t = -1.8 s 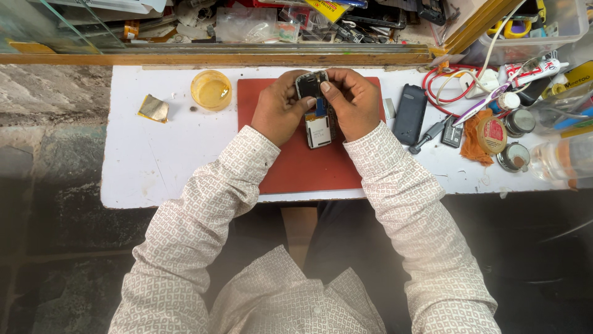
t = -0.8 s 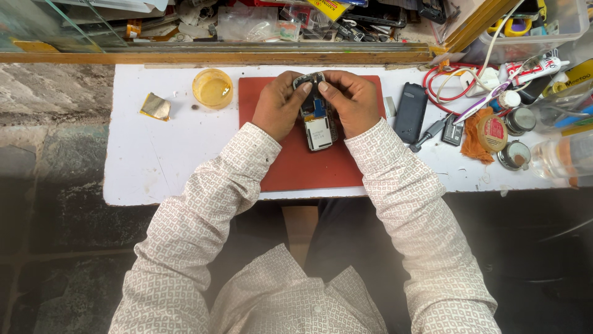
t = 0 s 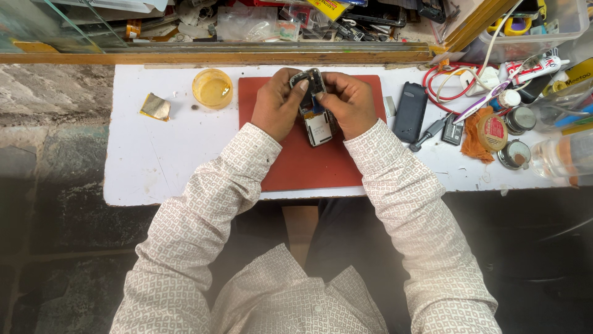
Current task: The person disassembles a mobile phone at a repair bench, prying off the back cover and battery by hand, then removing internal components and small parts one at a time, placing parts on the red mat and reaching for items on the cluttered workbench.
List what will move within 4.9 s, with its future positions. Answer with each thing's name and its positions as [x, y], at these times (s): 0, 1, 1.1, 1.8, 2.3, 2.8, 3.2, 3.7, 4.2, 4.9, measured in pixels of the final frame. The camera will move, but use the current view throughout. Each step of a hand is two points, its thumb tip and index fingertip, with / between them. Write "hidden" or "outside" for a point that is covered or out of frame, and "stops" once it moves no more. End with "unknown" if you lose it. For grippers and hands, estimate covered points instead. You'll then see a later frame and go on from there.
opened mobile phone body with exposed board and display: [312, 108] [321, 112] [322, 112] [317, 112] [305, 102] [306, 97] [312, 94] [310, 95] [302, 88] [319, 100]
left hand: [305, 84]/[305, 82] [319, 96]/[312, 84] [318, 97]/[311, 87] [316, 96]/[315, 89] [291, 75]/[288, 80] [285, 75]/[285, 63] [288, 77]/[293, 63] [285, 79]/[289, 67] [299, 79]/[291, 78] [314, 105]/[315, 88]
right hand: [319, 94]/[313, 80] [324, 97]/[321, 93] [327, 99]/[321, 93] [320, 104]/[321, 95] [320, 94]/[329, 86] [307, 123]/[321, 102] [311, 121]/[319, 89] [313, 122]/[314, 92] [323, 105]/[337, 75] [337, 96]/[343, 73]

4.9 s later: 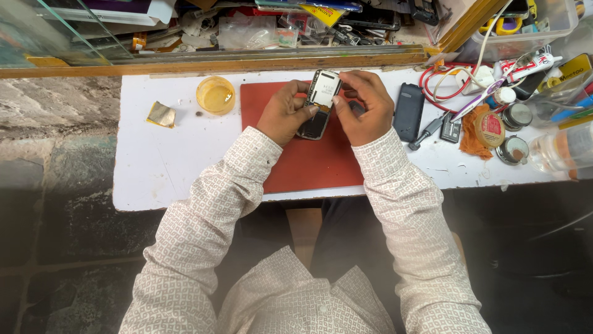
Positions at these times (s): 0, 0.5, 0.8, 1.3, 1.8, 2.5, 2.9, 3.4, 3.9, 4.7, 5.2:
opened mobile phone body with exposed board and display: [319, 104] [317, 105] [317, 103] [315, 100] [316, 107] [309, 97] [322, 105] [320, 111] [320, 113] [322, 111] [336, 100]
left hand: [315, 109]/[315, 92] [314, 107]/[317, 87] [314, 106]/[316, 86] [309, 104]/[314, 82] [318, 112]/[320, 86] [299, 89]/[308, 74] [318, 101]/[323, 88] [319, 102]/[328, 79] [321, 103]/[328, 90] [320, 100]/[323, 83] [334, 151]/[324, 77]
right hand: [337, 99]/[342, 77] [326, 104]/[337, 72] [327, 104]/[340, 77] [331, 97]/[337, 90] [334, 96]/[340, 83] [324, 129]/[320, 125] [342, 94]/[346, 84] [335, 101]/[343, 89] [334, 106]/[338, 96] [334, 99]/[340, 91] [361, 88]/[363, 86]

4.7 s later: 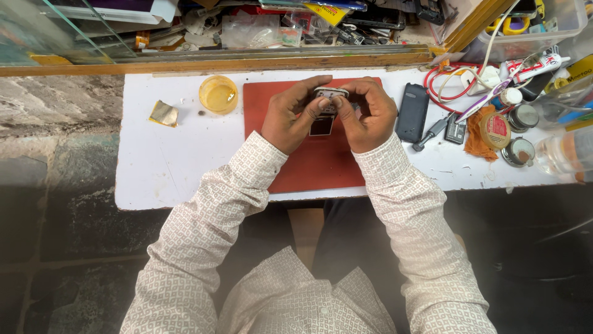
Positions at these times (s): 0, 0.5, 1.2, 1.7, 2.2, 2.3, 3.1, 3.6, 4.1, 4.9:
opened mobile phone body with exposed board and display: [325, 110] [339, 100] [312, 157] stops
left hand: [323, 100]/[327, 83] [336, 151]/[327, 77] [302, 181]/[300, 131] [301, 180]/[297, 135] [295, 176]/[297, 138] [295, 175]/[297, 138] [293, 183]/[296, 160] [291, 178]/[296, 159] [288, 176]/[286, 158] [278, 144]/[266, 149]
right hand: [337, 99]/[343, 90] [364, 88]/[367, 86] [336, 166]/[337, 150] [338, 174]/[322, 162] [336, 174]/[321, 163] [339, 174]/[322, 163] [336, 173]/[331, 159] [325, 171]/[310, 155] [319, 169]/[309, 157] [313, 169]/[310, 156]

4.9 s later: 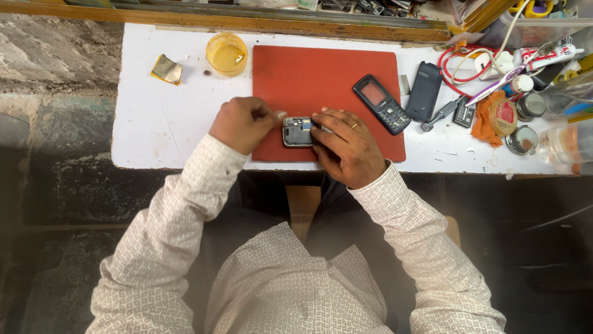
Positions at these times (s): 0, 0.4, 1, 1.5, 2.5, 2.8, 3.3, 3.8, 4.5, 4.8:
opened mobile phone body with exposed board and display: [313, 132] [313, 132] [313, 132] [316, 130] [318, 128] [319, 128] [329, 126] [331, 128] [323, 128] [323, 127]
left hand: [281, 116]/[268, 121] [285, 123]/[273, 122] [287, 123]/[275, 124] [291, 120]/[291, 109] [291, 111]/[288, 93] [292, 116]/[283, 98] [288, 111]/[291, 96] [308, 110]/[310, 108] [298, 110]/[299, 107] [296, 109]/[297, 107]
right hand: [316, 143]/[315, 130] [315, 145]/[313, 132] [314, 145]/[313, 130] [314, 146]/[314, 133] [313, 142]/[306, 127] [314, 141]/[308, 127] [323, 139]/[323, 123] [325, 141]/[326, 125] [318, 143]/[315, 126] [317, 140]/[313, 125]

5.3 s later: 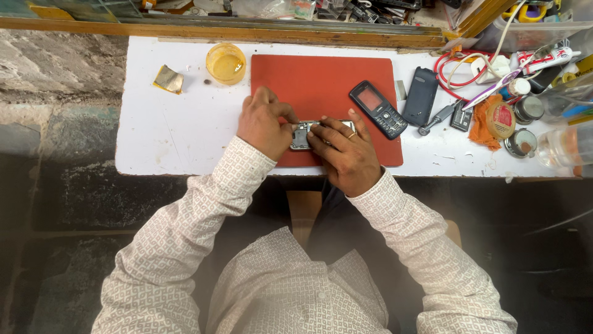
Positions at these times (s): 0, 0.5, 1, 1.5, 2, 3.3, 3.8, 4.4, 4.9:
opened mobile phone body with exposed board and display: [322, 135] [322, 136] [320, 138] [322, 132] [323, 132] [320, 77] [319, 81] [323, 84] [323, 89]
left hand: [288, 125]/[289, 122] [277, 157]/[298, 138] [287, 156]/[296, 146] [273, 153]/[295, 138] [262, 140]/[271, 131] [313, 63]/[313, 58] [311, 68]/[310, 65] [319, 79]/[318, 70] [322, 85]/[321, 74]
right hand: [319, 148]/[310, 134] [324, 149]/[310, 139] [320, 157]/[314, 147] [325, 150]/[311, 138] [325, 145]/[312, 136] [319, 72]/[324, 56] [316, 79]/[326, 56] [329, 83]/[333, 70] [327, 88]/[335, 75]

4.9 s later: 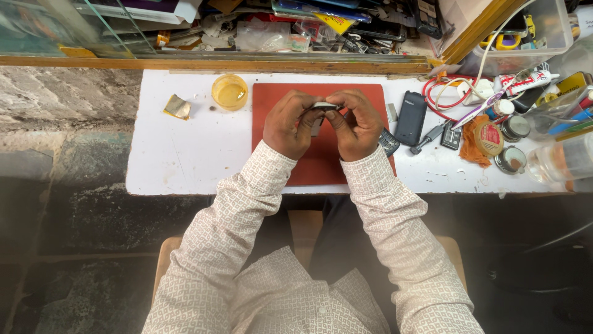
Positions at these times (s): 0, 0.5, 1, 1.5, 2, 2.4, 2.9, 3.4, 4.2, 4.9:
opened mobile phone body with exposed board and display: [321, 112] [323, 113] [331, 119] [335, 123] [327, 118] [324, 116] [328, 118] stops
left hand: [320, 109]/[318, 99] [312, 101]/[318, 95] [321, 110]/[324, 99] [327, 111]/[326, 101] [318, 104]/[317, 96] [315, 101]/[316, 93] [320, 106]/[321, 97] [325, 110]/[325, 100] [329, 115]/[325, 110] [328, 111]/[325, 107]
right hand: [325, 111]/[331, 100] [337, 96]/[344, 82] [343, 94]/[341, 81] [343, 96]/[338, 84] [342, 98]/[343, 84] [332, 106]/[337, 92] [332, 106]/[341, 93] [334, 111]/[344, 95] [330, 108]/[333, 97] [326, 103]/[330, 99]

